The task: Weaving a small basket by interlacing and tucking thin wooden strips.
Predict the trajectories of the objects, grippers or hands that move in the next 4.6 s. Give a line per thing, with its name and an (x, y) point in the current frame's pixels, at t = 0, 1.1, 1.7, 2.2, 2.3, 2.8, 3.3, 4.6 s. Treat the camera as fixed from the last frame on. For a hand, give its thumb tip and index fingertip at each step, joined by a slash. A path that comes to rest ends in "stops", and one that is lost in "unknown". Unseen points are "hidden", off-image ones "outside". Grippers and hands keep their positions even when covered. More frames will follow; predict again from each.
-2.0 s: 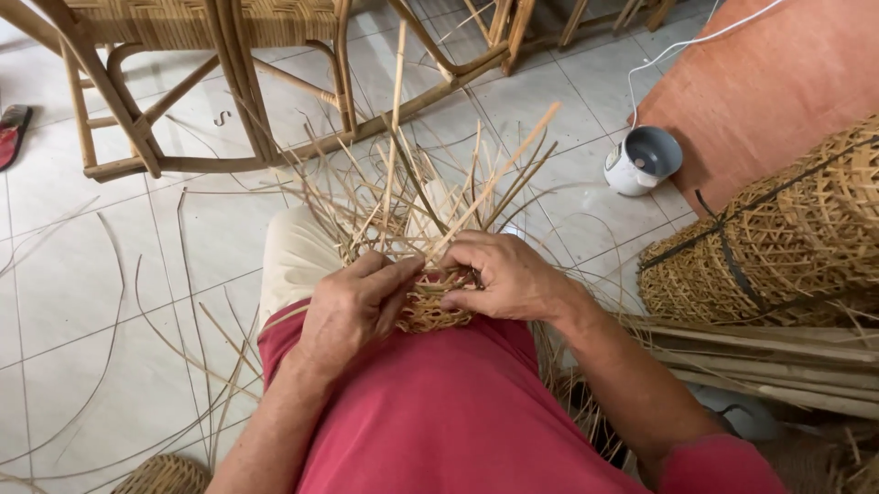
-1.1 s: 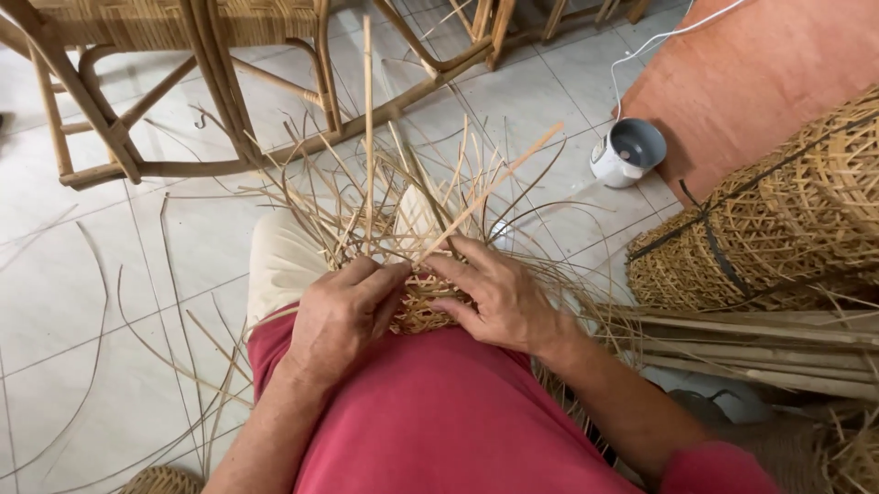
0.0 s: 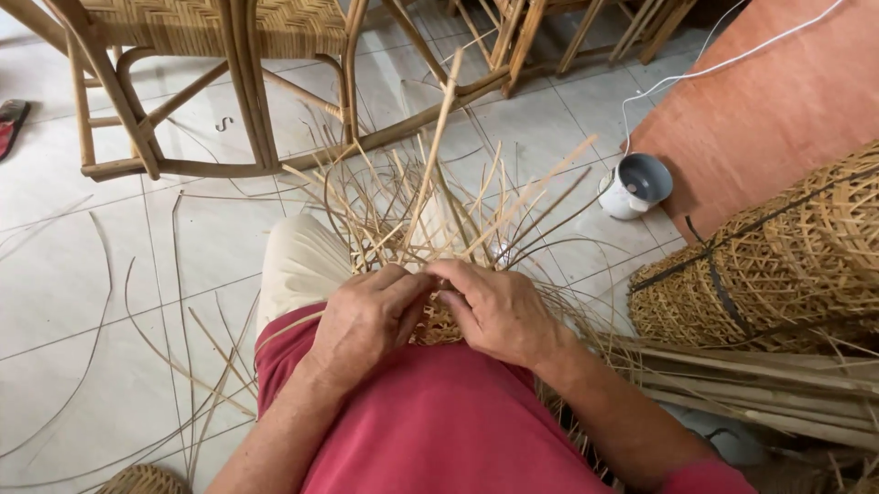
left hand: (423, 297)/(430, 291) (431, 294)/(443, 297) (431, 293)/(430, 294) (389, 296)/(415, 278) (408, 288)/(427, 285) (402, 271)/(395, 280) (366, 349)/(353, 345) (422, 290)/(422, 274)
right hand: (443, 297)/(426, 271) (465, 296)/(438, 266) (453, 286)/(441, 289) (439, 285)/(422, 281) (436, 284)/(420, 283) (432, 287)/(427, 292) (439, 294)/(449, 302) (441, 292)/(454, 301)

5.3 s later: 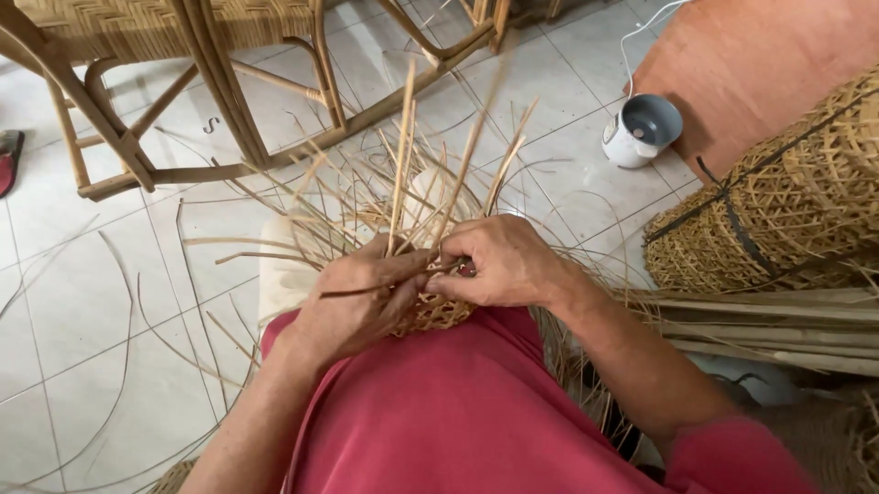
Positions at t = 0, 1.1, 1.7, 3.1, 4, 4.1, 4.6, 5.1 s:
left hand: (420, 279)/(430, 265) (425, 280)/(420, 278) (436, 268)/(442, 256) (422, 274)/(432, 264) (413, 275)/(424, 266) (412, 273)/(424, 266) (410, 270)/(421, 259) (405, 274)/(414, 263)
right hand: (427, 284)/(450, 277) (450, 263)/(462, 277) (440, 260)/(457, 274) (453, 273)/(440, 212) (455, 247)/(448, 203) (460, 242)/(448, 206) (504, 226)/(499, 178) (452, 276)/(426, 245)

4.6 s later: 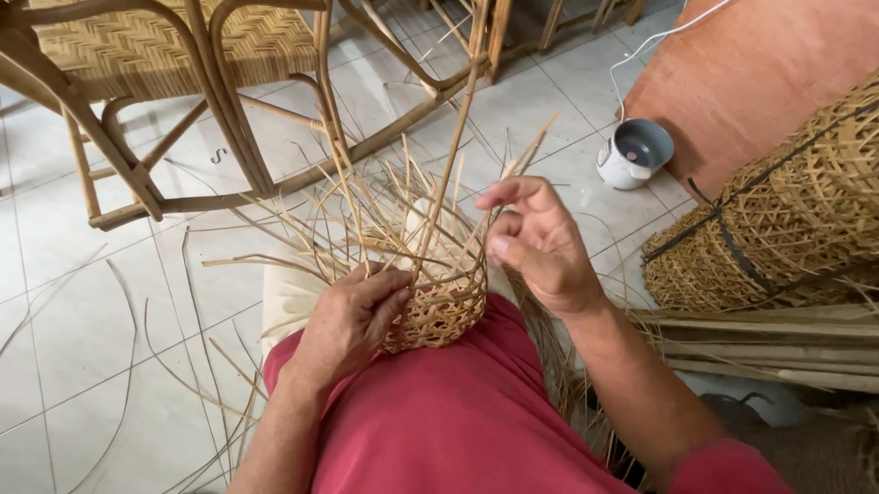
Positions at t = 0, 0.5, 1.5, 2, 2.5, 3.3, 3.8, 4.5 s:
small unfinished woven basket: (431, 295) (418, 300) (433, 301) (430, 303) (432, 303) (425, 284) (437, 277) (444, 297)
left hand: (406, 291)/(416, 280) (401, 295)/(410, 284) (413, 303)/(412, 297) (416, 303)/(417, 296) (412, 306)/(420, 296) (442, 333)/(453, 323) (462, 387)/(477, 365) (433, 291)/(443, 295)
right hand: (494, 247)/(488, 202) (447, 296)/(421, 266) (453, 321)/(452, 279) (456, 302)/(439, 284) (466, 307)/(453, 277) (492, 312)/(513, 272) (541, 287)/(524, 253) (504, 314)/(487, 285)

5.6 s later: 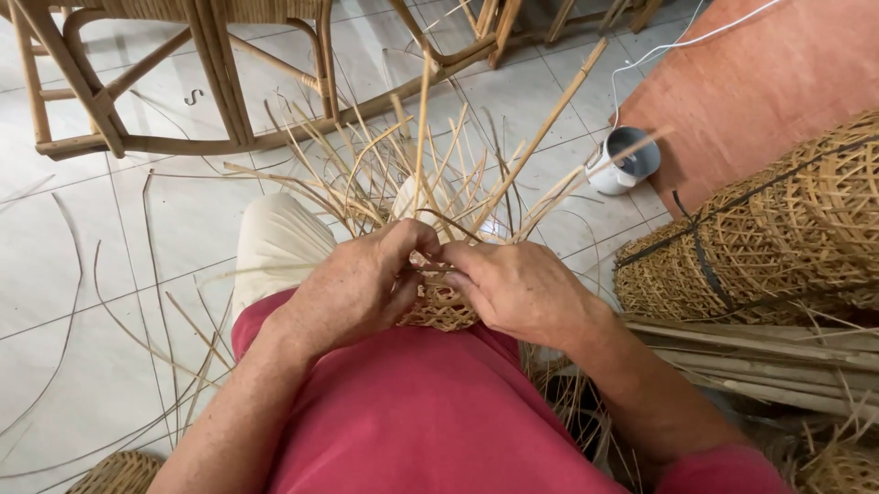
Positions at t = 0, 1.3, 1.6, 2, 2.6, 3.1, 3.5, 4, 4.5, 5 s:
small unfinished woven basket: (431, 281) (419, 280) (417, 280) (420, 277) (416, 273) (415, 275) (415, 289) (425, 272) stops
left hand: (415, 279)/(430, 252) (387, 256)/(377, 265) (394, 257)/(393, 245) (398, 251)/(398, 245) (329, 304)/(327, 283) (365, 295)/(381, 270) (387, 311)/(389, 301) (402, 289)/(392, 266) (401, 289)/(399, 268) (401, 292)/(400, 268)
right hand: (456, 269)/(441, 259) (430, 267)/(424, 260) (425, 274)/(422, 264) (427, 270)/(426, 265) (435, 274)/(435, 275) (439, 277)/(429, 279) (442, 292)/(446, 307) (449, 278)/(446, 287) (449, 283)/(437, 285) (446, 284)/(448, 291)

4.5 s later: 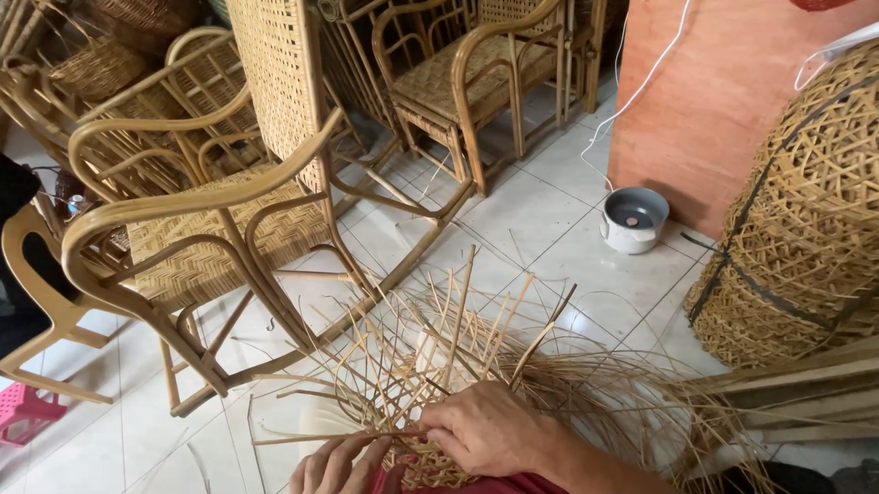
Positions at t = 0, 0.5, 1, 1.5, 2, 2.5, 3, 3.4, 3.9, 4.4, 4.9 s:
small unfinished woven basket: (415, 434) (411, 435) (407, 407) (388, 423) (390, 440) (398, 445) (395, 445) (401, 440) stops
left hand: (397, 451)/(386, 433) (398, 454)/(386, 433) (395, 436)/(380, 408) (366, 419)/(369, 404) (377, 425)/(380, 422) (381, 429)/(380, 426) (379, 426)/(382, 428) (380, 425)/(382, 429) (383, 423)/(388, 425) (374, 437)/(367, 423) (375, 441)/(385, 419)
right hand: (434, 432)/(429, 436) (432, 433)/(439, 439) (429, 403)/(416, 406) (425, 406)/(397, 392) (414, 418)/(388, 413) (411, 422)/(393, 429) (423, 423)/(389, 429) (427, 420)/(415, 419) (432, 419)/(419, 422) (435, 422)/(419, 417) (418, 422)/(417, 405)

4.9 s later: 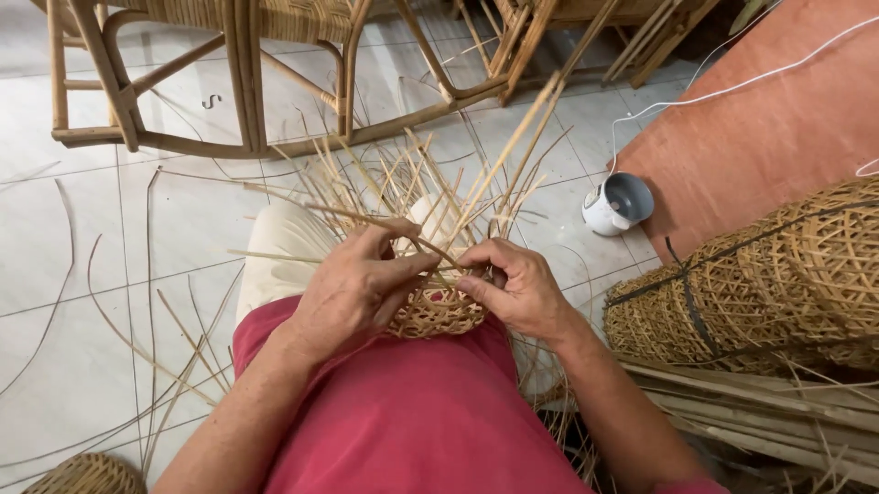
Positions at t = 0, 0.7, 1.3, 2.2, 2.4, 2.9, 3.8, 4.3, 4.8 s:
left hand: (418, 278)/(436, 262) (425, 287)/(424, 274) (428, 310)/(423, 297) (432, 298)/(423, 304) (427, 301)/(421, 297) (431, 286)/(428, 283) (435, 297)/(422, 289) (432, 276)/(439, 269) (436, 293)/(431, 288)
right hand: (455, 280)/(459, 264) (461, 277)/(465, 260) (456, 291)/(459, 274) (455, 289)/(456, 274) (454, 293)/(455, 277) (453, 287)/(455, 270) (448, 289)/(450, 275) (447, 277)/(454, 283) (451, 276)/(459, 287)

